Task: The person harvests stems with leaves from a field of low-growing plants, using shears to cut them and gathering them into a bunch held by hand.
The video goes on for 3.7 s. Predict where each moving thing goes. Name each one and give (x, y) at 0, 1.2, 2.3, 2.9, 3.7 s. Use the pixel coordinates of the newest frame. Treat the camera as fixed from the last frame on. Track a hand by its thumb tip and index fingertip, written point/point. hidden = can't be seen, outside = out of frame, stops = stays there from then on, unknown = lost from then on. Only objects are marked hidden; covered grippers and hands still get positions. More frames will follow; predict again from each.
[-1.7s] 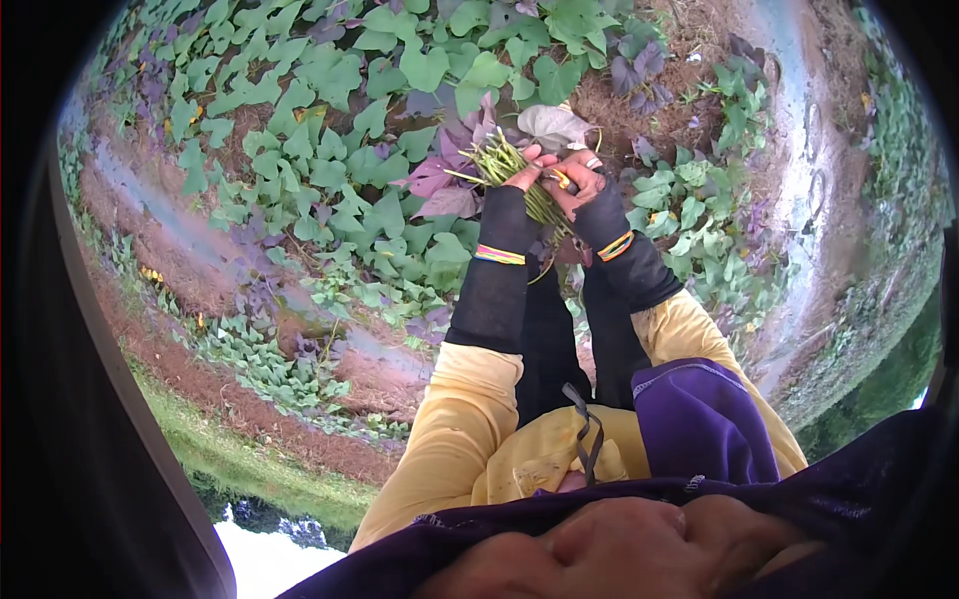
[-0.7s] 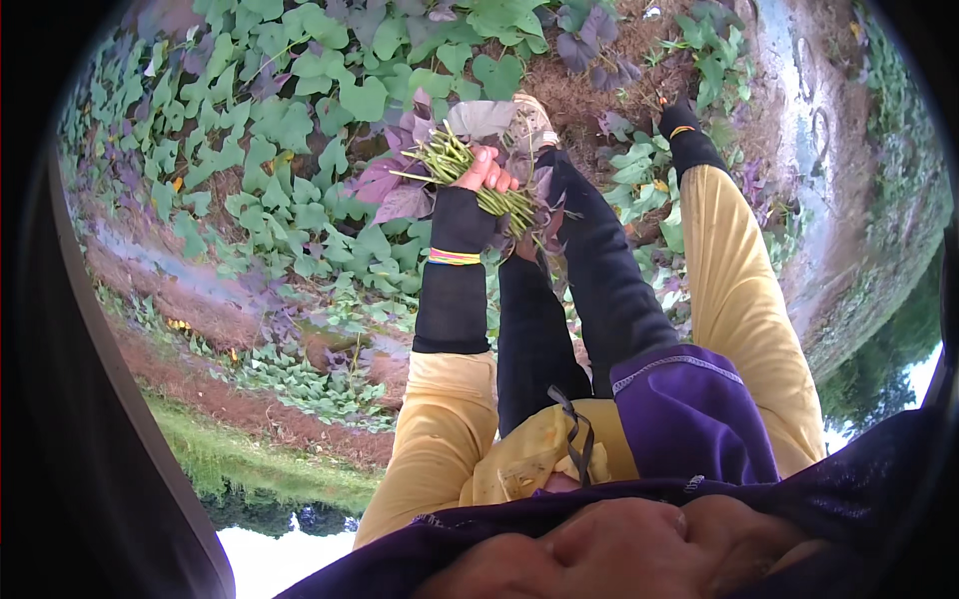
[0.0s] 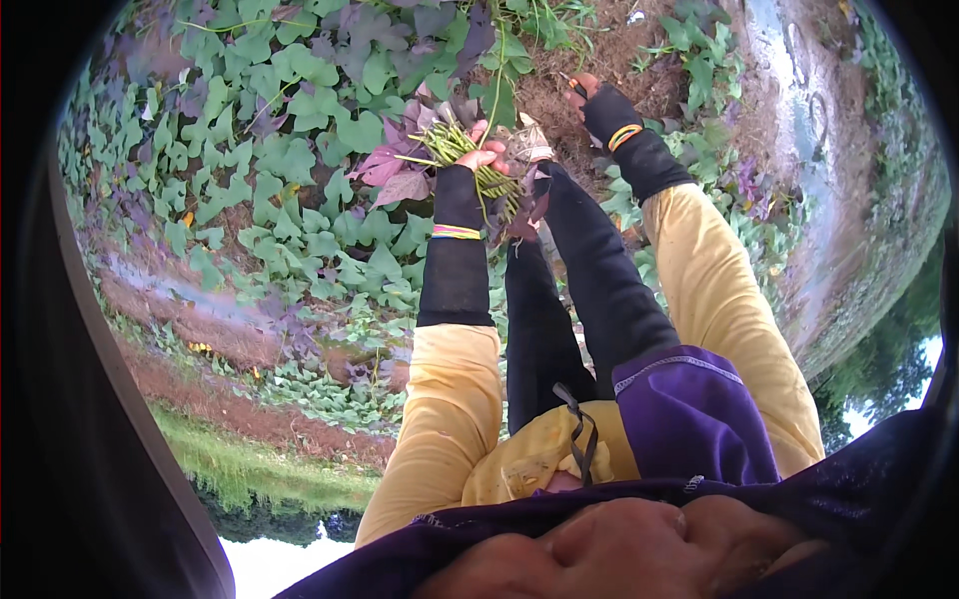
bunch of green stems with purple leaves: (462, 156) (455, 221) (347, 331) (345, 347) (399, 205)
orange and black cutter: (577, 87) (500, 197) (357, 232) outside (437, 96)
left hand: (488, 155)/(486, 124) (457, 205)/(459, 183) (339, 326)/(348, 317) (334, 335)/(338, 323) (427, 221)/(427, 197)
right hand: (563, 95)/(572, 79) (505, 203)/(490, 188) (365, 265)/(379, 252) outside (440, 113)/(442, 93)

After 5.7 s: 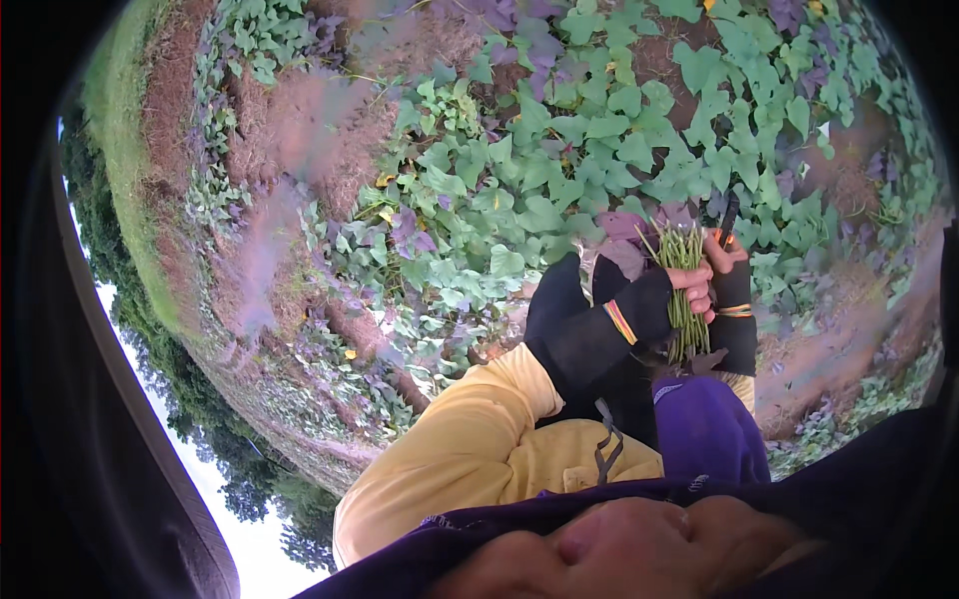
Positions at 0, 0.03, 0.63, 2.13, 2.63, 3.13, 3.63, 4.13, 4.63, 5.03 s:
bunch of green stems with purple leaves: (682, 282) (686, 279) (583, 199) (389, 23) (400, 31) (407, 37) (411, 34) (407, 45) (396, 58) (462, 58)
orange and black cutter: (725, 231) (736, 226) (747, 203) (390, 7) outside outside outside outside (534, 6) (522, 1)
left hand: (705, 272)/(711, 281) (706, 263)/(710, 274) (579, 158)/(585, 173) (383, 10)/outside (410, 16)/(416, 13) (422, 23)/(425, 20) (426, 21)/(427, 17) (424, 34)/(426, 29) (410, 53)/(419, 46) (483, 63)/(487, 53)
right hand: (708, 238)/(708, 232) (719, 234)/(722, 229) (732, 184)/(737, 176) (396, 16)/(373, 8) outside outside outside outside (543, 12)/(541, 8) outside/(510, 12)

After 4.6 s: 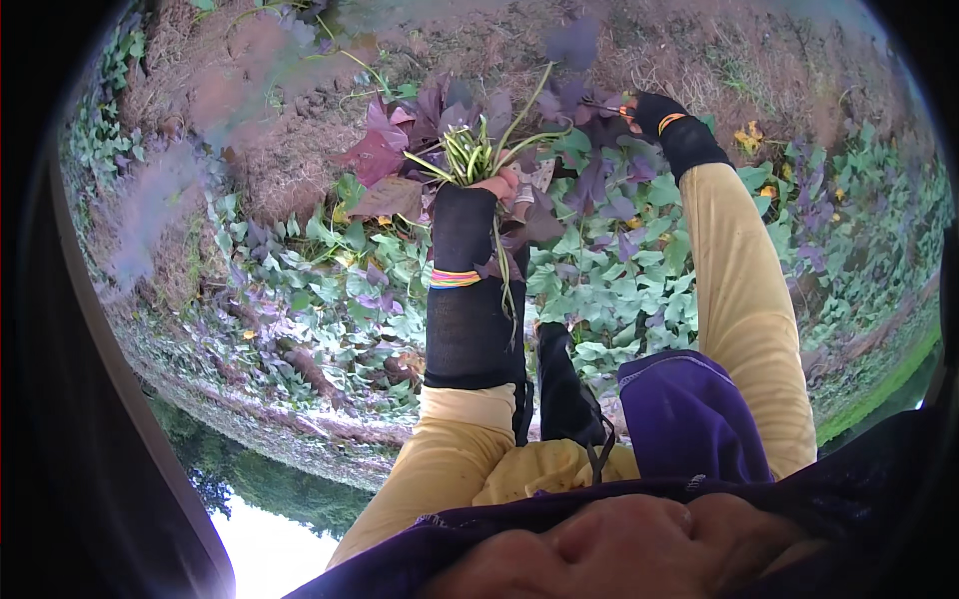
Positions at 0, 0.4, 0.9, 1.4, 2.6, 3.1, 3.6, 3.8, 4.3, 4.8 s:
bunch of green stems with purple leaves: (468, 165) (558, 222) (608, 362) (630, 371) (618, 380) (635, 417) (537, 296) (565, 294) (567, 276) (558, 277)
orange and black cutter: (622, 111) (670, 219) (704, 355) (729, 396) (662, 404) (660, 365) (574, 241) (583, 311) (637, 203) (633, 204)
left hand: (502, 187)/(507, 163) (582, 252)/(588, 233) (633, 374)/(632, 365) (643, 360)/(643, 357) (632, 381)/(633, 379) (638, 423)/(649, 422) (542, 270)/(553, 277) (597, 281)/(605, 275) (583, 299)/(585, 283) (578, 304)/(579, 282)
right hand: (629, 129)/(627, 118) (652, 197)/(641, 199) (697, 353)/(694, 338) (724, 391)/(729, 381) (651, 406)/(654, 394) (641, 371)/(634, 366) (573, 252)/(578, 239) (582, 317)/(586, 304) (637, 202)/(643, 198) (640, 217)/(643, 206)

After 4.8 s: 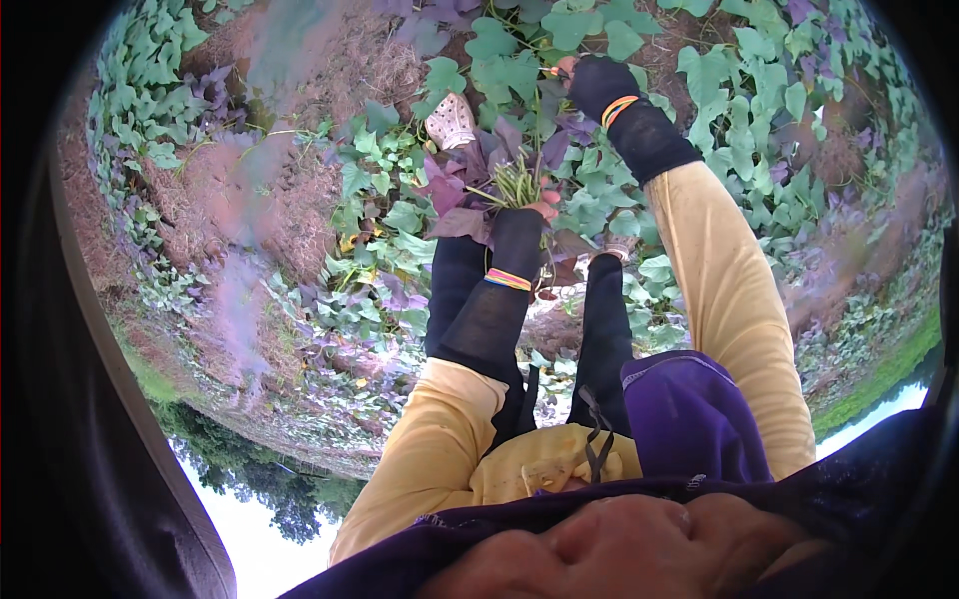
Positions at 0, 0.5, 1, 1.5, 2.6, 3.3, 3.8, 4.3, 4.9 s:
bunch of green stems with purple leaves: (509, 189) (526, 191) (571, 256) (692, 291) (718, 288) (724, 239) (687, 277) (644, 302) (677, 309)
orange and black cutter: (556, 70) (637, 77) (663, 198) (693, 302) (700, 245) (728, 256) (706, 259) (722, 300) (677, 324)
left hand: (548, 206)/(546, 183) (556, 216)/(556, 195) (603, 273)/(595, 247) (706, 289)/(705, 277) (722, 286)/(717, 280) (731, 252)/(729, 241) (700, 269)/(699, 262) (660, 288)/(655, 284) (680, 309)/(685, 303)
right hand: (571, 78)/(571, 67) (627, 83)/(637, 80) (644, 201)/(639, 182) (685, 309)/(691, 292) (679, 231)/(681, 226) (726, 254)/(727, 251) (699, 262)/(695, 259) (718, 297)/(719, 290) (675, 327)/(680, 320)

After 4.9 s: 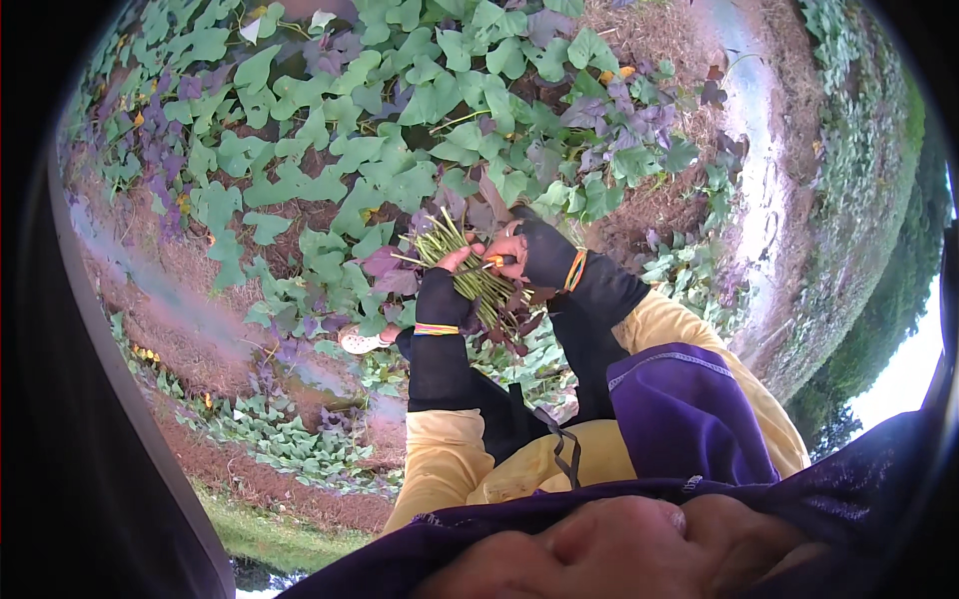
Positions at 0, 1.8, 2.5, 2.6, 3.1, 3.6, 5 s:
bunch of green stems with purple leaves: (465, 270) (483, 60) (469, 113) (464, 165) (464, 271) (469, 211) (501, 160)
orange and black cutter: (496, 261) (565, 49) (587, 39) (576, 85) (558, 145) (531, 207) (535, 109)
left hand: (469, 262)/(472, 243) (531, 81)/(534, 75) (482, 105)/(487, 88) (474, 151)/(479, 127) (466, 254)/(472, 241) (487, 210)/(494, 195) (533, 161)/(532, 155)
right hand: (499, 264)/(492, 255) (561, 73)/(566, 64) (578, 53)/(579, 46) (561, 78)/(559, 82) (531, 159)/(532, 146) (515, 222)/(510, 211) (527, 122)/(531, 109)

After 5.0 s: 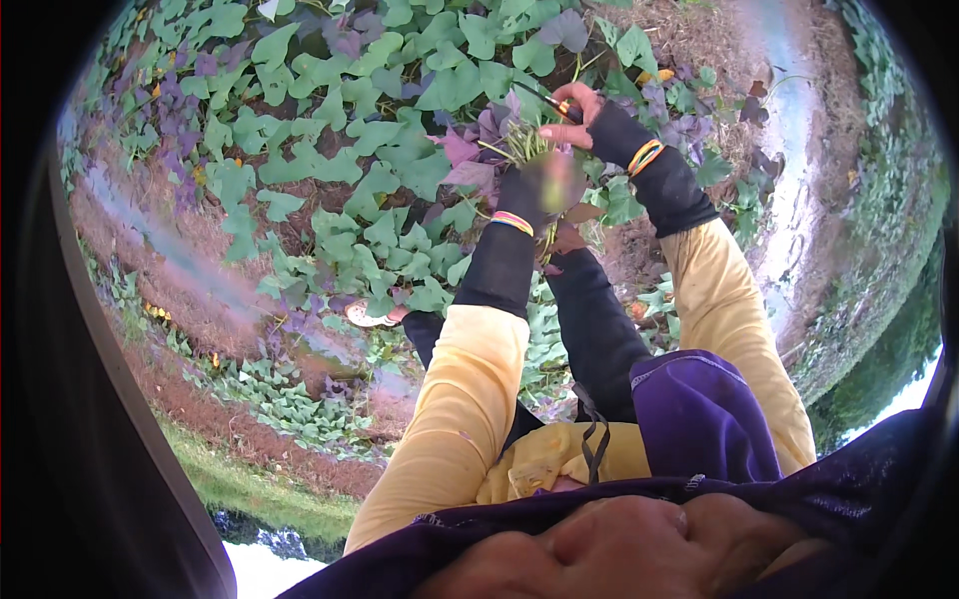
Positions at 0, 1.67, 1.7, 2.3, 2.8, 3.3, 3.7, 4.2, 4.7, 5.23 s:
bunch of green stems with purple leaves: (521, 157) outside outside outside hidden outside outside (424, 509) (353, 425) (217, 392)
orange and black cutter: (560, 108) outside outside hidden hidden hidden hidden (720, 152) (626, 89) hidden
left hand: (555, 161)/(555, 154) outside outside unknown
right hand: (550, 122)/(556, 108) outside outside unknown

